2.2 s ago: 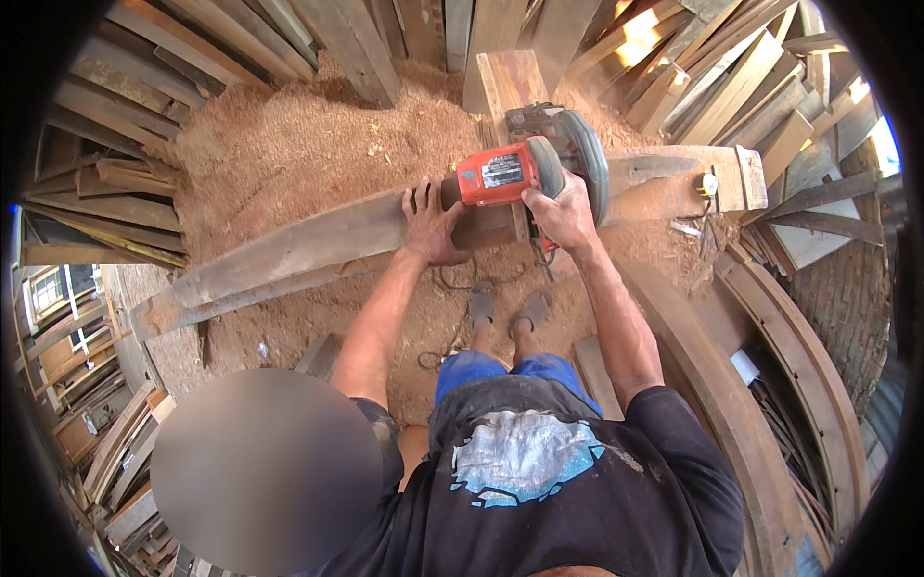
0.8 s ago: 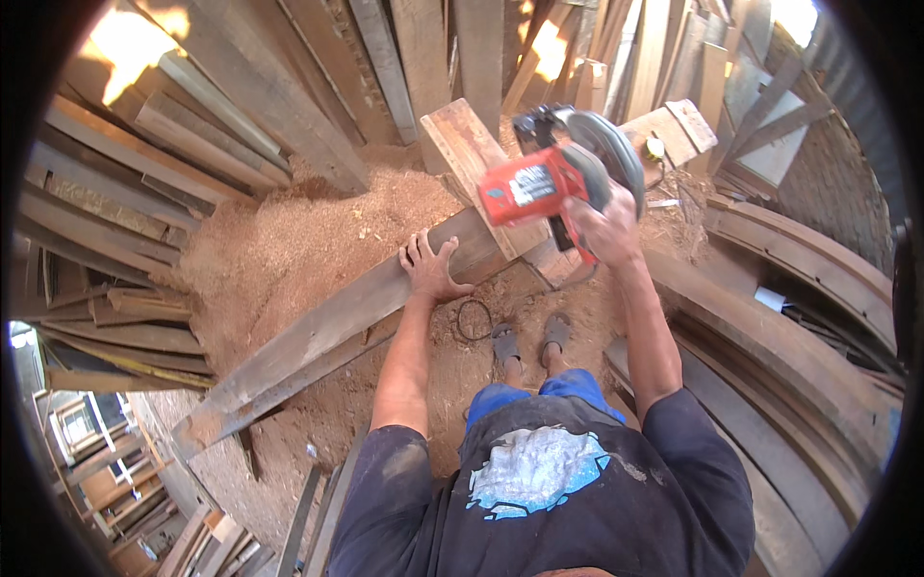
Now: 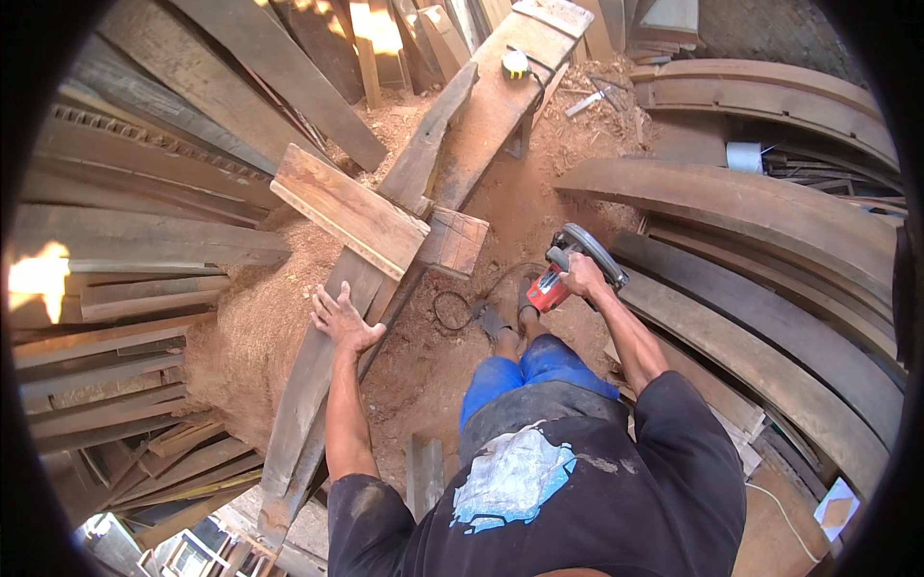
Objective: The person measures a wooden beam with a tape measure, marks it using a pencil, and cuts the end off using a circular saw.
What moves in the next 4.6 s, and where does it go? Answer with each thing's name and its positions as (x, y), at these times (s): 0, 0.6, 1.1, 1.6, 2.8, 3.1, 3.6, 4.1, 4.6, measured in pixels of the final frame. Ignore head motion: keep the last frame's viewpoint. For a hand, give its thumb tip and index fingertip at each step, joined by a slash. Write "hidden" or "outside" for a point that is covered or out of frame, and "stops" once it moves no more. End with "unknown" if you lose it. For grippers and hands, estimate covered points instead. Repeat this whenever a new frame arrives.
red circular saw: (573, 268) (582, 240) (550, 235) (533, 250) stops
long wooden beam: (342, 300) (342, 300) (342, 300) (342, 300) (342, 300) (342, 300) (352, 307) (354, 301) (365, 306)
wooden T-shaped saw guide: (351, 211) (351, 211) (351, 211) (351, 211) (493, 313) (493, 316) (405, 315) (387, 307) (387, 331)
left hand: (376, 328)/(342, 282) (372, 332)/(340, 289) (367, 332)/(338, 288) (376, 326)/(343, 282) (342, 383)/(300, 352) (340, 384)/(297, 354) (338, 387)/(303, 349) (336, 387)/(301, 347) (319, 389)/(317, 347)
right hand: (564, 276)/(567, 265) (565, 253)/(567, 249) (534, 262)/(535, 258) (493, 315)/(496, 311) (497, 283)/(501, 295) (491, 289)/(488, 299) (394, 295)/(400, 307) (378, 289)/(387, 289) (370, 317)/(375, 321)

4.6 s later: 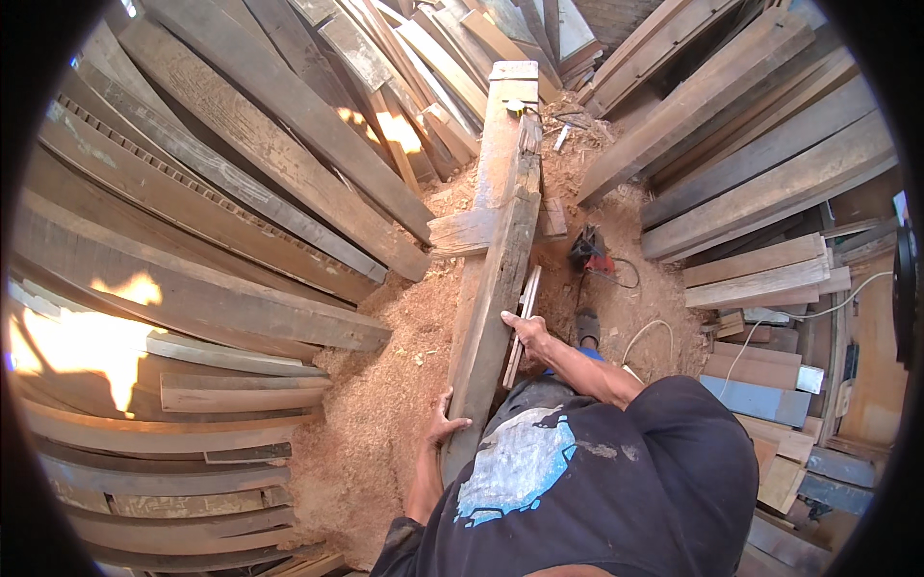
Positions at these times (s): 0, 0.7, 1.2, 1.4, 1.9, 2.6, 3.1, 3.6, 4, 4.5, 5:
long wooden beam: (488, 329) (470, 340) (468, 331) (471, 332) (484, 342) (470, 336) (459, 329) (463, 324) (484, 331) (475, 313) (475, 313)
wooden T-shaped saw guide: (523, 320) (505, 312) (500, 312) (501, 314) (513, 315) (507, 315) (502, 314) (508, 305) (519, 315) (545, 308) (618, 172)
left hand: (471, 421)/(453, 389) (451, 433)/(428, 418) (451, 456)/(420, 435) (459, 457)/(432, 434) (478, 458)/(453, 431) (471, 447)/(443, 423) (422, 413)/(423, 413) (421, 406)/(429, 407) (453, 419)/(454, 420) (423, 417)/(437, 424) (457, 347)/(428, 331)
right hand: (504, 312)/(507, 324) (486, 310)/(494, 324) (482, 305)/(488, 309) (483, 305)/(488, 311) (503, 305)/(499, 308) (493, 305)/(501, 315) (490, 305)/(489, 305) (483, 297)/(488, 302) (505, 305)/(504, 312) (535, 297)/(538, 308) (592, 220)/(590, 215)

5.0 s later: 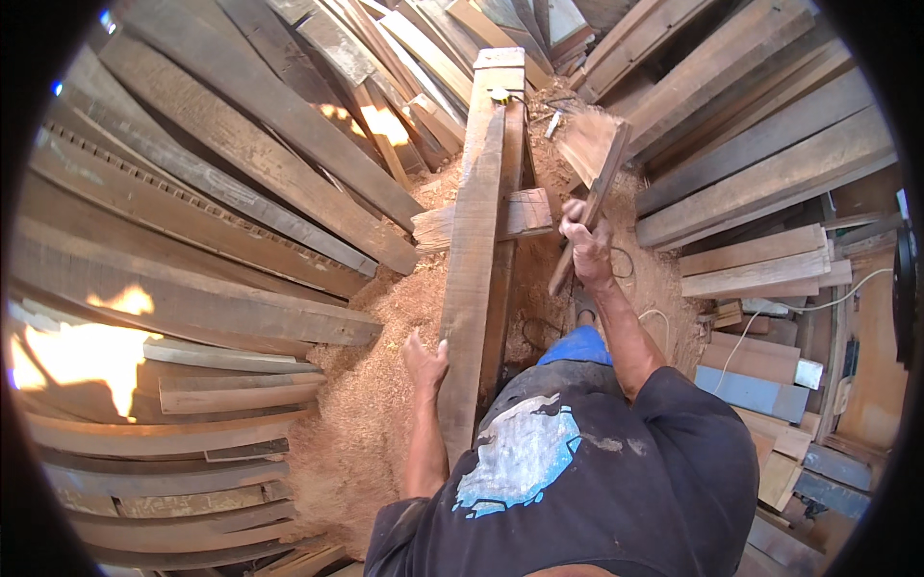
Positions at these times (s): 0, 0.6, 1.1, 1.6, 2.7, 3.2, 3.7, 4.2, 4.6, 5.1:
wooden T-shaped saw guide: (593, 166) (478, 222) (437, 250) (433, 243) (434, 240) stops
left hand: (442, 345)/(413, 330) (484, 309)/(447, 287) (506, 317)/(467, 280) (497, 301)/(485, 267) (497, 303)/(486, 267) (497, 301)/(486, 267) (495, 300)/(484, 265) (494, 309)/(481, 277) (497, 319)/(486, 289) (510, 313)/(500, 299)
right hand: (568, 217)/(567, 211) (532, 228)/(530, 243) (490, 269)/(504, 284) (486, 255)/(495, 270) (485, 251)/(495, 266) (546, 272)/(549, 282) (601, 326)/(611, 341) (606, 273)/(611, 280) (593, 296)/(594, 295) (581, 288)/(578, 283)

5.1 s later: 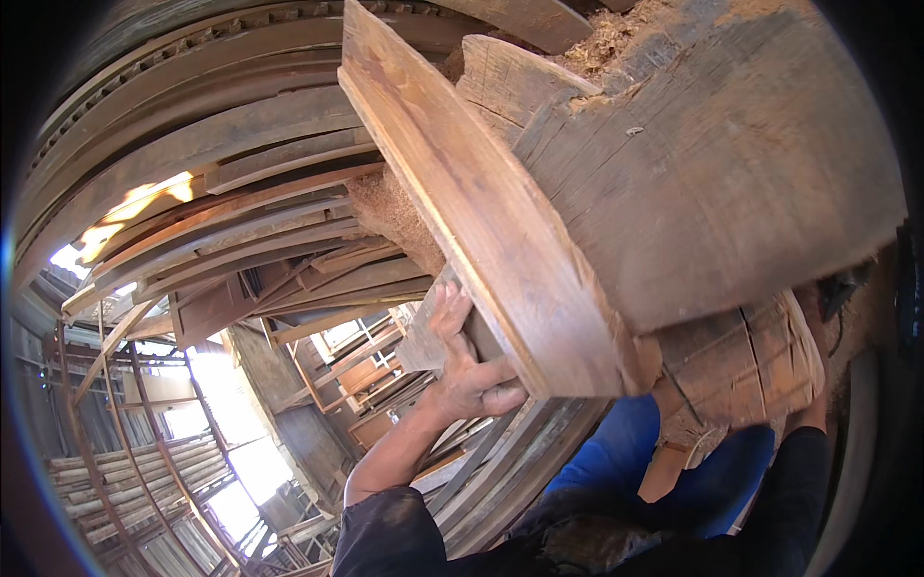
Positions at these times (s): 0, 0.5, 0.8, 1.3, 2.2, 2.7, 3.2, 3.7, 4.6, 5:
red circular saw: (847, 307) (852, 322) (813, 451) outside outside outside outside outside (451, 529) (430, 510)
long wooden beam: (484, 317) (484, 317) (484, 317) (484, 317) (484, 317) (484, 317) (484, 317) (437, 340) (431, 340) (430, 339)
left hand: (528, 379)/(531, 360) (523, 363)/(528, 332) (544, 341)/(550, 311) (566, 313)/(574, 274) (574, 315)/(579, 281) (570, 324)/(575, 289) (580, 337)/(550, 264) (565, 340)/(513, 263) (570, 348)/(521, 270) (569, 347)/(528, 269)
right hand: (780, 292)/(786, 281) (826, 325)/(841, 299) (812, 444)/(810, 446) outside outside outside outside outside/(556, 563) (542, 536)/(558, 511) (526, 520)/(541, 497)

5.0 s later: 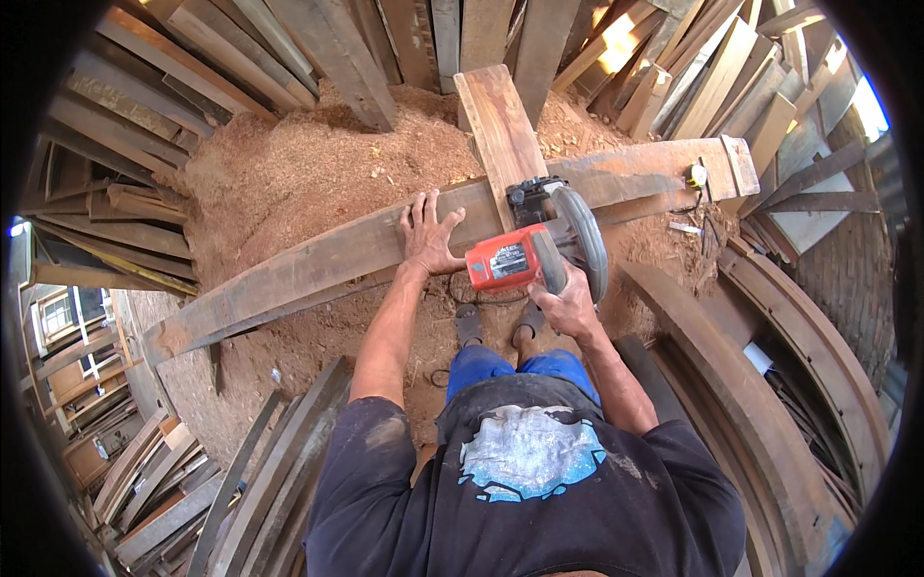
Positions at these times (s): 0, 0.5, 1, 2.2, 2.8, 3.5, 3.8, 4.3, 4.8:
red circular saw: (537, 248) (534, 234) (530, 220) (524, 195) (520, 184) (520, 176) (529, 186) (625, 304) (594, 366)
long wooden beam: (372, 242) (374, 240) (375, 241) (373, 244) (364, 246) (348, 253) (337, 255) (372, 237) (372, 237)
left hand: (470, 262)/(459, 215) (465, 258)/(464, 213) (468, 262)/(465, 211) (466, 263)/(464, 205) (467, 262)/(466, 205) (467, 261)/(466, 206) (466, 260)/(464, 210) (467, 253)/(462, 203) (447, 249)/(448, 198)
right hand: (535, 287)/(537, 273) (532, 271)/(536, 263) (528, 256)/(533, 246) (521, 226)/(522, 215) (516, 209)/(516, 193) (515, 200)/(516, 185) (526, 212)/(529, 187) (607, 333)/(625, 302) (589, 368)/(594, 360)

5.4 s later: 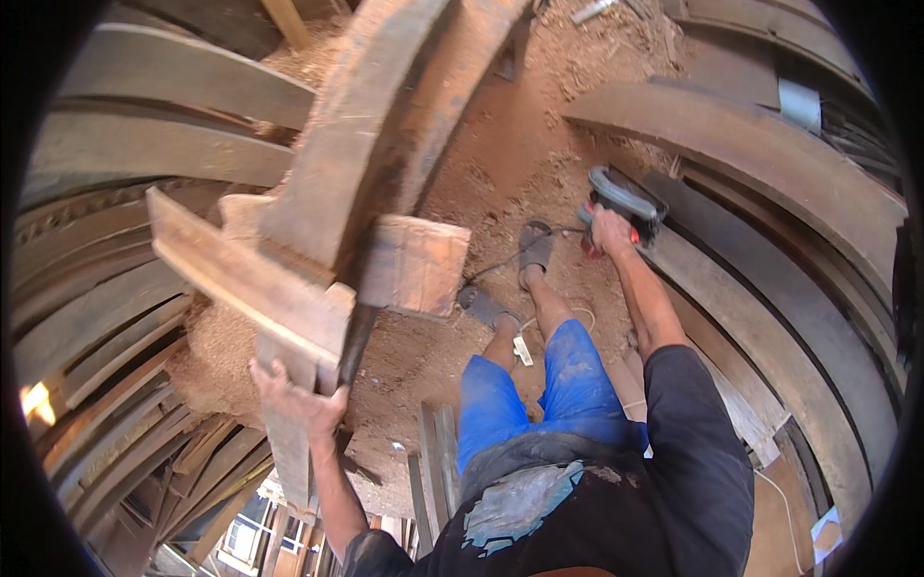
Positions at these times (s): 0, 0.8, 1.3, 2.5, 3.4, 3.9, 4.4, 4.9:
red circular saw: (621, 209) (572, 204) hidden (520, 337) (520, 337) hidden hidden hidden
tapered wooden offcut: (346, 144) (346, 144) (346, 144) (313, 369) (298, 402) (289, 530) (285, 563) hidden
left hand: (335, 388)/(269, 351) (331, 384)/(274, 359) (352, 371)/(288, 348) (339, 362)/(324, 346) (334, 444)/(318, 415) (312, 546)/(299, 549) (324, 483)/(331, 486) (350, 436)/(353, 430)
right hand: (600, 229)/(600, 217) (549, 242)/(550, 237) (397, 148)/(418, 146) (335, 395)/(324, 351) (315, 448)/(309, 417) (297, 490)/(296, 463) (350, 466)/(353, 445) (346, 432)/(348, 418)

